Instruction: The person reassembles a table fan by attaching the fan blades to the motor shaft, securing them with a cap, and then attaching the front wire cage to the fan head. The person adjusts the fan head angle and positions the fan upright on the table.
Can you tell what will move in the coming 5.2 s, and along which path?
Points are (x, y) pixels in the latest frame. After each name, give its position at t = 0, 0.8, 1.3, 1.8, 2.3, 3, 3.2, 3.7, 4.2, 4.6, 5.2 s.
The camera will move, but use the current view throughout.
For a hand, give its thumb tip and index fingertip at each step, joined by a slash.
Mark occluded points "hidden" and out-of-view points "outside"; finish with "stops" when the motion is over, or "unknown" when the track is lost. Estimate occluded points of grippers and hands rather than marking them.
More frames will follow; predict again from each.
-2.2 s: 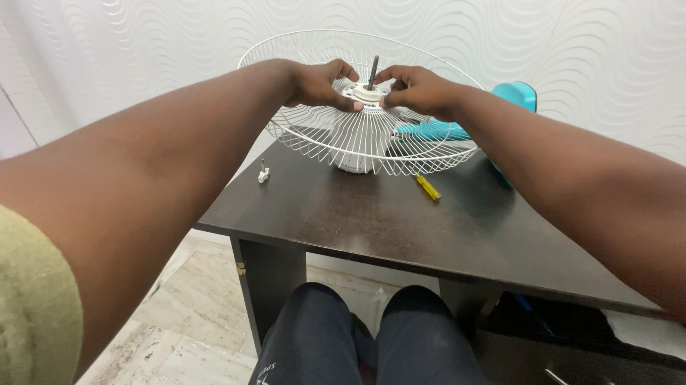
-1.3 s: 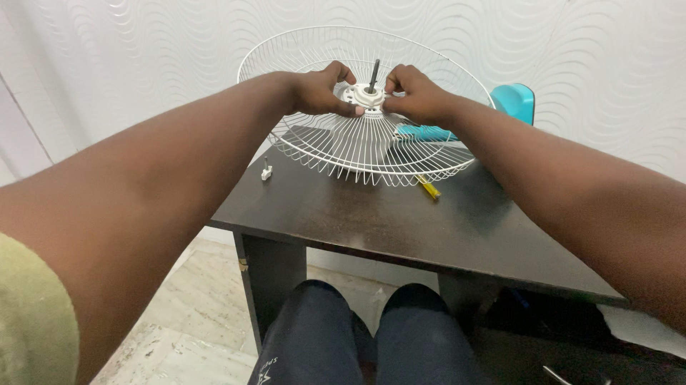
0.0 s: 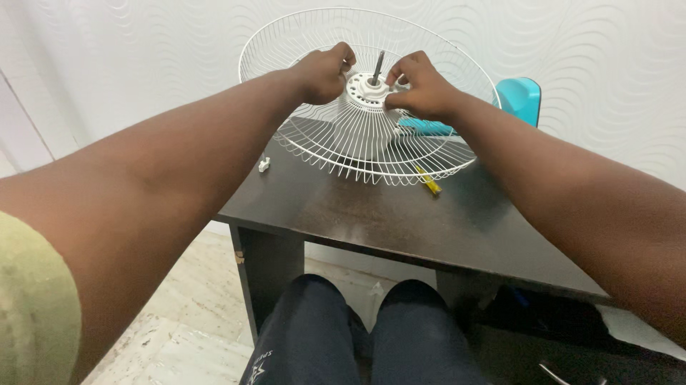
teal table fan body: (434, 127) (487, 112) (473, 120) (473, 116) (479, 121) (474, 120) (477, 119) (475, 118) (512, 105) (484, 117) (474, 123)
white wire rear fan cage: (368, 112) (366, 111) (371, 116) (369, 117) (367, 122) (371, 123) (372, 122) (371, 121) (376, 120) (373, 122) (372, 126)
left hand: (341, 76)/(349, 59) (363, 97)/(365, 72) (390, 85)/(384, 80) (370, 97)/(363, 77) (352, 90)/(358, 82) (364, 108)/(366, 81) (362, 101)/(375, 78) (368, 94)/(373, 76) (368, 99)/(376, 81) (362, 88)/(360, 75) (359, 86)/(358, 82)
right hand: (389, 109)/(390, 85) (375, 111)/(382, 76) (374, 109)/(390, 82) (371, 111)/(381, 74) (368, 114)/(384, 77) (384, 115)/(395, 95) (384, 122)/(395, 105) (386, 119)/(387, 76) (392, 115)/(388, 76) (381, 116)/(396, 80) (365, 111)/(400, 97)

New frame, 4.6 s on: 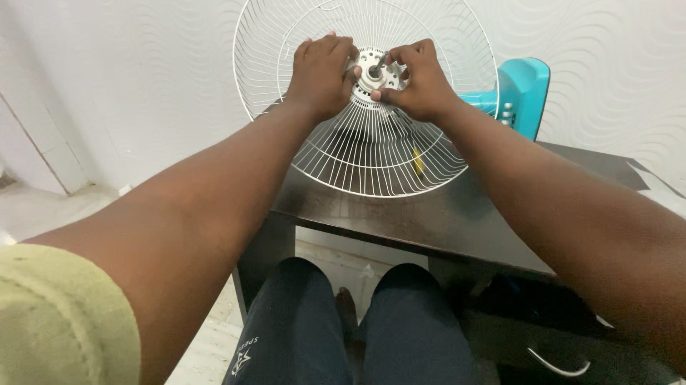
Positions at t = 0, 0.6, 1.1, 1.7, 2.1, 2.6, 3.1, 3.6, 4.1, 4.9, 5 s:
teal table fan body: (480, 103) (470, 109) (472, 106) (471, 107) (481, 104) (439, 111) (485, 106) (475, 107) (471, 108) stops
left hand: (356, 70)/(353, 56) (353, 67)/(352, 63) (362, 96)/(355, 59) (355, 81)/(353, 62) (357, 80)/(355, 61) (353, 78)/(353, 60) (356, 69)/(353, 62) (361, 76)/(352, 64) (361, 98)/(347, 64) (352, 87)/(346, 64) (352, 86)/(346, 64)
right hand: (374, 100)/(390, 63) (358, 94)/(394, 81) (382, 101)/(397, 76) (382, 95)/(392, 87) (385, 91)/(385, 60) (385, 94)/(378, 58) (372, 100)/(389, 68) (365, 94)/(395, 79) (376, 97)/(389, 75) (381, 95)/(385, 83) (382, 94)/(387, 84)

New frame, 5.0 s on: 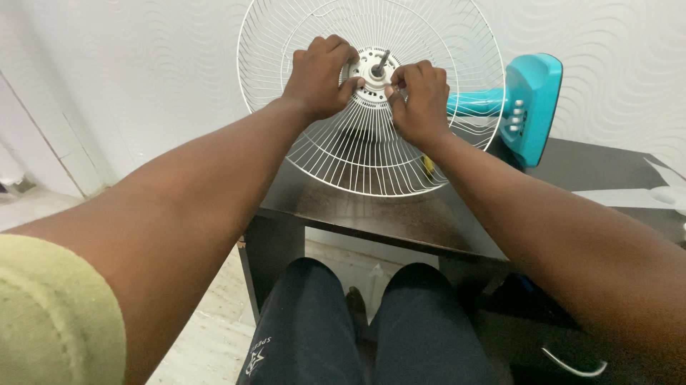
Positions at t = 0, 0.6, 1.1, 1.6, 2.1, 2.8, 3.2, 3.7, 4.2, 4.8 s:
white wire rear fan cage: (371, 103) (371, 103) (366, 104) (360, 103) (358, 104) (354, 103) (360, 104) (365, 104) (363, 107) (372, 107)
left hand: (359, 83)/(353, 61) (359, 83)/(354, 60) (358, 80)/(354, 60) (347, 70)/(353, 62) (344, 67)/(352, 62) (343, 70)/(352, 61) (340, 65)/(351, 63) (341, 66)/(350, 61) (344, 67)/(351, 62) (346, 76)/(357, 64)
right hand: (389, 91)/(394, 80) (389, 92)/(394, 81) (370, 87)/(395, 82) (366, 84)/(396, 76) (364, 85)/(396, 76) (361, 80)/(392, 76) (365, 82)/(401, 71) (363, 76)/(377, 56) (360, 75)/(382, 62) (369, 61)/(387, 56)

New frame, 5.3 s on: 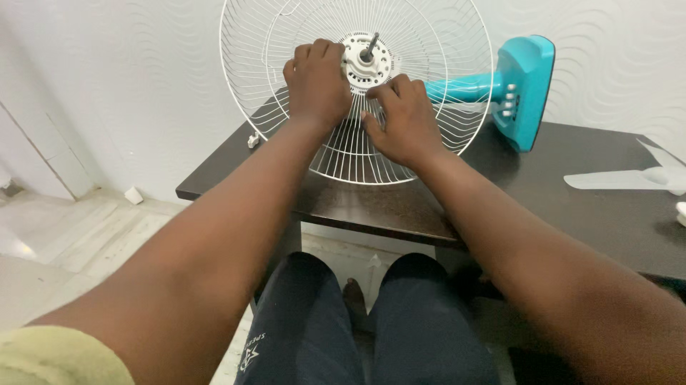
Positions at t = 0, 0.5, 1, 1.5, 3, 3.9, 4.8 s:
white wire rear fan cage: (358, 91) (366, 88) (366, 83) (373, 85) (368, 87) stops
translucent three-blade fan rotor: (660, 176) (660, 176) (660, 176) (660, 176) (660, 176) (639, 154) (604, 80)
left hand: (340, 74)/(342, 52) (349, 93)/(333, 54) (406, 129)/(415, 121) (434, 149)/(433, 137) (440, 163)/(448, 157) stops
right hand: (366, 118)/(371, 98) (412, 110)/(418, 111) (416, 133)/(420, 143) (430, 132)/(430, 141) (529, 172)/(569, 178) (597, 163)/(623, 166) (566, 146)/(592, 112)

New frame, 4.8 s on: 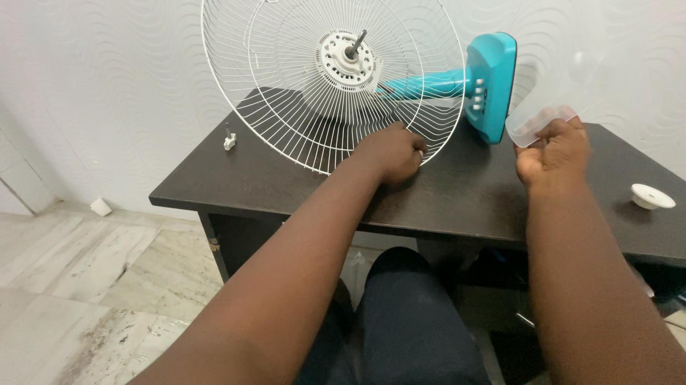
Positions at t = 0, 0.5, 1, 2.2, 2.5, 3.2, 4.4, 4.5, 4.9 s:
teal table fan body: (434, 84) (417, 85) (481, 78) (485, 84) (485, 83) (484, 83) (455, 79) (455, 79) (442, 82)
white wire rear fan cage: (339, 82) (340, 80) (341, 86) (339, 89) (339, 89) (337, 89) (300, 70) stops
translucent three-blade fan rotor: (579, 66) (452, 21) (373, 16) (361, 26) (360, 26) (352, 35) stops
left hand: (418, 154)/(424, 150) (419, 155)/(424, 152) (417, 158)/(423, 154) (416, 157)/(424, 153) (416, 157)/(426, 153) (413, 156)/(418, 154) (364, 84)/(335, 57) (387, 96)/(364, 74) (394, 112)/(339, 67)
right hand: (538, 134)/(560, 100) (473, 101)/(478, 98) (434, 65)/(436, 74) (428, 59)/(435, 68) (424, 62)/(433, 68) (415, 69)/(423, 42) (407, 78)/(410, 70) (397, 88)/(409, 71) (394, 111)/(395, 97)

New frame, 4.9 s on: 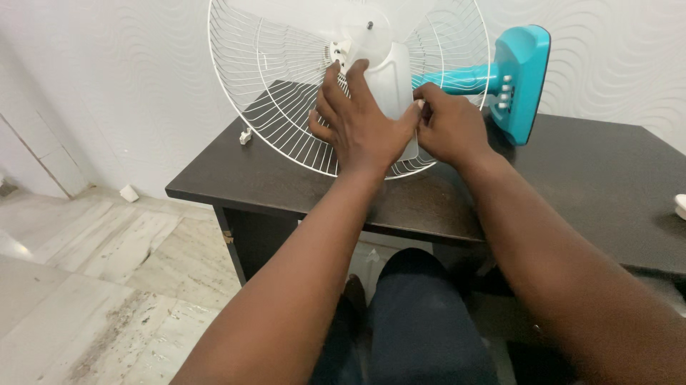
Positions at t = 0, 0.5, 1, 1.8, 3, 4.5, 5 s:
teal table fan body: (466, 80) (462, 80) (486, 77) (477, 75) (481, 75) (506, 59) (464, 113)
white wire rear fan cage: (322, 64) (322, 59) (367, 80) (363, 83) (361, 81) (378, 91) (376, 94)
translucent three-blade fan rotor: (370, 31) (368, 33) (375, 29) (385, 33) (386, 30) (395, 33) (392, 34)
left hand: (414, 111)/(358, 63) (391, 114)/(351, 73) (354, 94)/(322, 52) (386, 26)/(375, 15) (294, 115)/(246, 92) outside outside/(269, 1)
right hand: (414, 110)/(415, 95) (390, 150)/(388, 101) (364, 167)/(354, 138) (360, 170)/(346, 137) (360, 164)/(351, 127) (395, 52)/(417, 37) (392, 59)/(415, 42)

